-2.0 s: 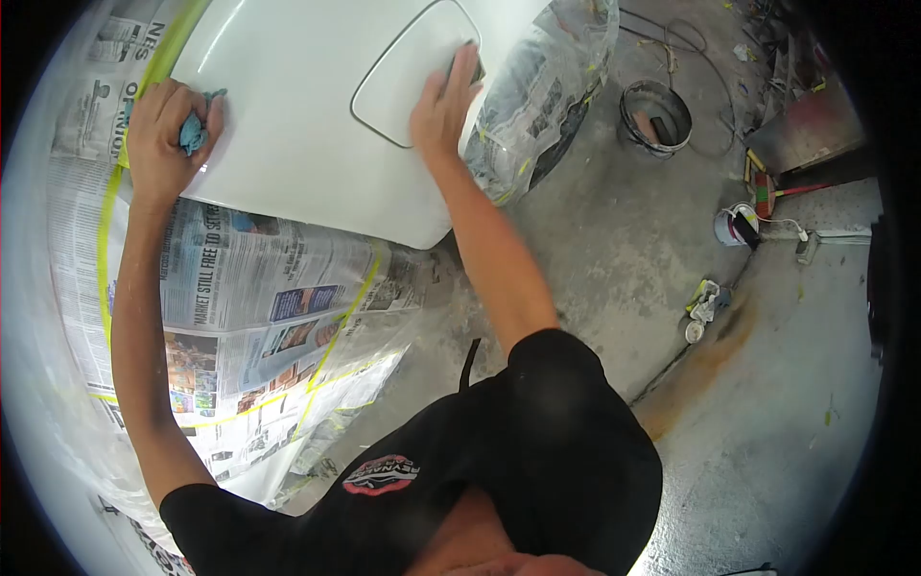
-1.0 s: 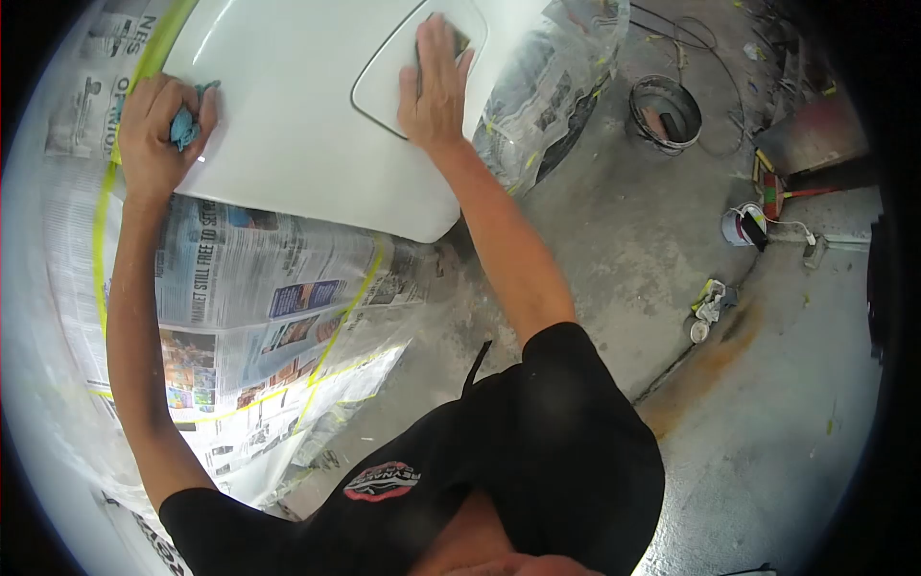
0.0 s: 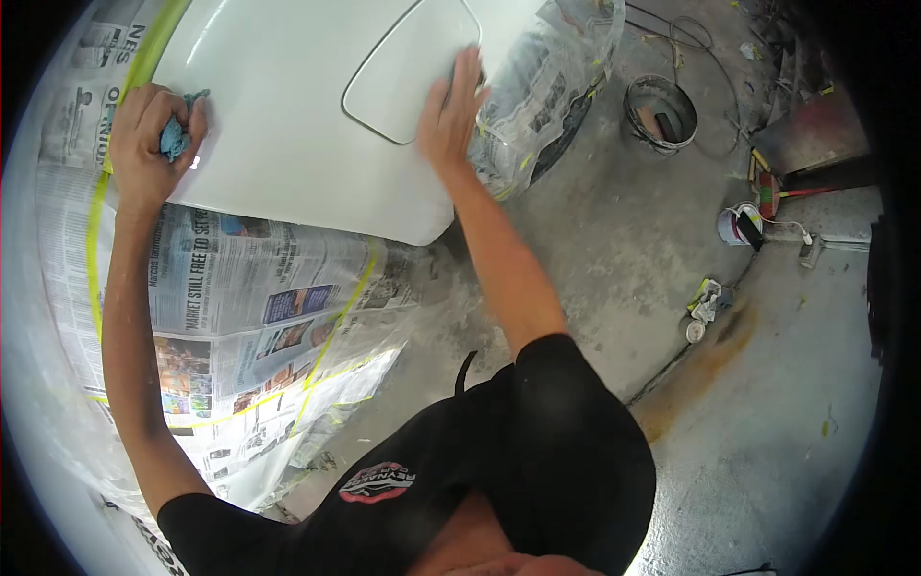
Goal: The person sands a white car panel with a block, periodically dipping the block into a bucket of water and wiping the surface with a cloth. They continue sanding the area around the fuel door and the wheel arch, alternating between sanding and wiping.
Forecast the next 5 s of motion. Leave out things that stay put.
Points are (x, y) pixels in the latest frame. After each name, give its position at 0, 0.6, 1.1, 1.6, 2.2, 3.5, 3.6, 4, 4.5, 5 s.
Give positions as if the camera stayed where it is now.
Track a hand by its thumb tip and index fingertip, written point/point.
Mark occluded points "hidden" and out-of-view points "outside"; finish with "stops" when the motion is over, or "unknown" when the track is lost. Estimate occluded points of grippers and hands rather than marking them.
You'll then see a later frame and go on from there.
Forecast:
blue cloth: (174, 135) (174, 136) (173, 136) (172, 136) (174, 136) (174, 136) (172, 138) (371, 221) (549, 263) (564, 209)
dark sandpaper block: (472, 72) (409, 151) (458, 77) (414, 112) (402, 69) hidden hidden (666, 354) (610, 283) (576, 198)
left hand: (197, 100)/(175, 117) (196, 100)/(173, 118) (197, 101)/(175, 118) (198, 97)/(177, 117) (195, 101)/(174, 116) (192, 100)/(172, 115) (191, 102)/(169, 117) (394, 204)/(376, 205) (573, 281)/(565, 259) (581, 218)/(571, 188)
right hand: (438, 83)/(465, 51) (387, 178)/(394, 132) (438, 102)/(463, 68) (394, 171)/(394, 128) (340, 133)/(360, 79) (422, 170)/(455, 150) (431, 216)/(452, 194) (659, 346)/(662, 346) (616, 253)/(606, 247) (573, 164)/(568, 178)

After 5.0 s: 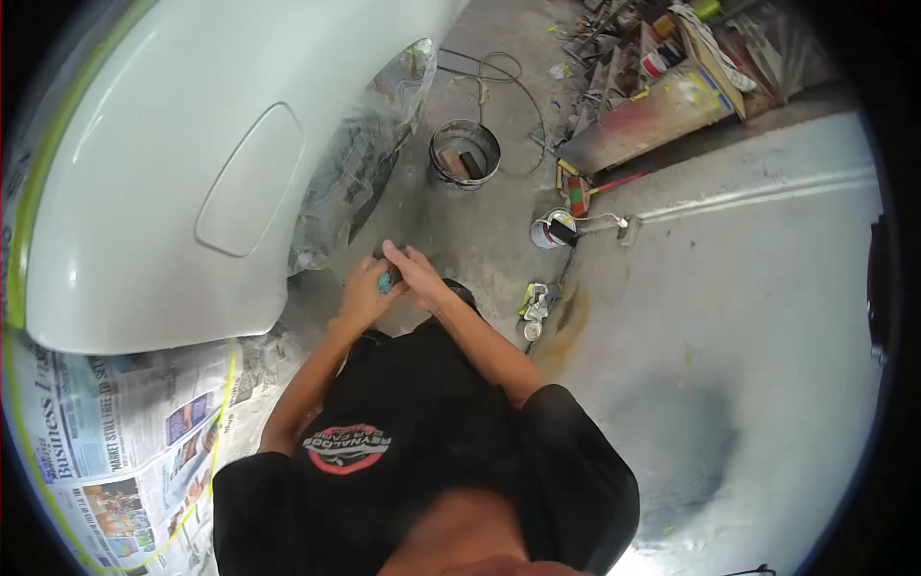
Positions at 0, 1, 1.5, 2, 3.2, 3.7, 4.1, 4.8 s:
blue cloth: (386, 282) (451, 354) (392, 326) (369, 330) hidden (353, 307) (263, 335) (276, 309)
dark sandpaper block: (394, 269) (450, 171) (443, 186) hidden hidden hidden hidden hidden
black water bucket: (463, 154) (463, 154) (454, 162) (408, 234) (371, 312) stops
left hand: (402, 285)/(389, 263) (453, 354)/(459, 346) (399, 323)/(393, 320) (376, 327)/(370, 323) (370, 311)/(362, 308) (361, 323)/(359, 311) (274, 330)/(266, 323) (277, 317)/(292, 303)
right hand: (388, 244)/(385, 252) (443, 174)/(455, 173) (437, 185)/(447, 181) (396, 269)/(408, 264) (365, 307)/(362, 300) (368, 306)/(366, 301) (365, 305)/(363, 301) (361, 316)/(360, 312)

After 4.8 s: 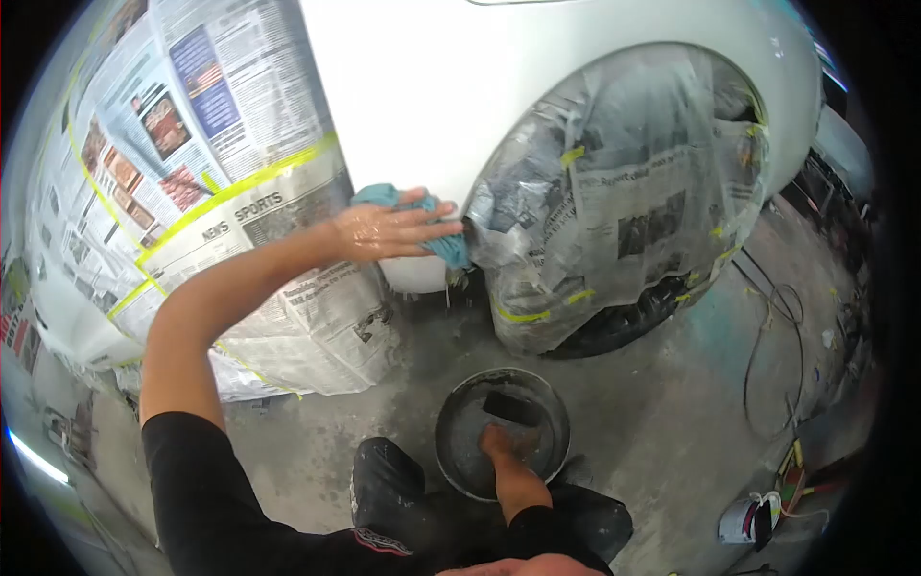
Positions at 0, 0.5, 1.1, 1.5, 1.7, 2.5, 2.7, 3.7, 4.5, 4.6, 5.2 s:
blue cloth: (417, 223) (437, 286) (454, 340) (455, 378) stops
dark sandpaper block: hidden hidden hidden hidden (492, 149) (571, 60) (523, 82) (541, 87) (634, 27) (591, 51) (654, 30)
left hand: (406, 237)/(443, 242) (546, 86)/(568, 45) (446, 350)/(455, 335) (460, 387)/(458, 371) stops
right hand: (484, 435)/(487, 433) (483, 426)/(483, 424) (490, 426)/(494, 426) (515, 342)/(518, 337) (474, 196)/(488, 165) (536, 98)/(558, 61) (495, 133)/(507, 92) (500, 150)/(509, 114) (562, 61)/(599, 38) (561, 78)/(592, 52) (619, 51)/(637, 29)

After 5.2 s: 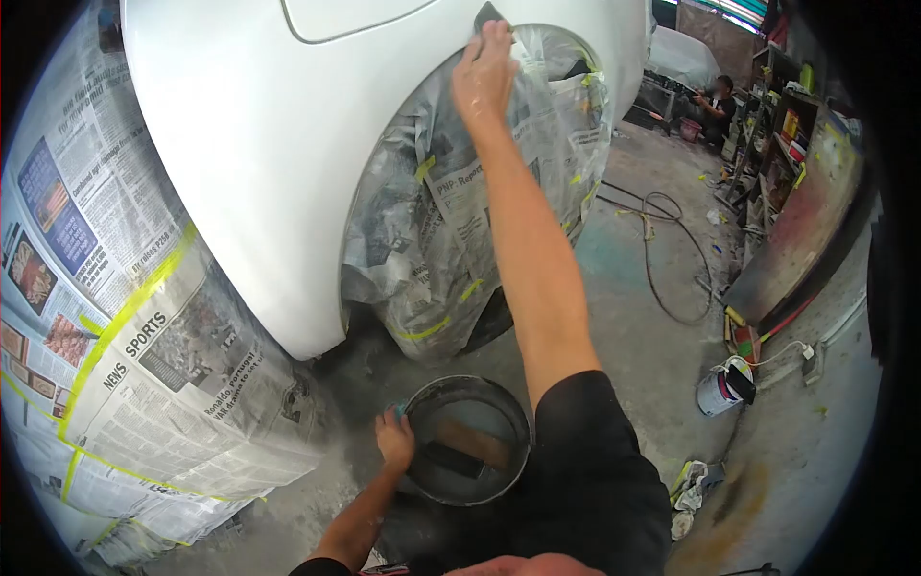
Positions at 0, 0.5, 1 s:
dark sandpaper block: (491, 23) (503, 28) (438, 46)
right hand: (457, 53)/(472, 26) (477, 49)/(485, 32) (418, 90)/(423, 58)

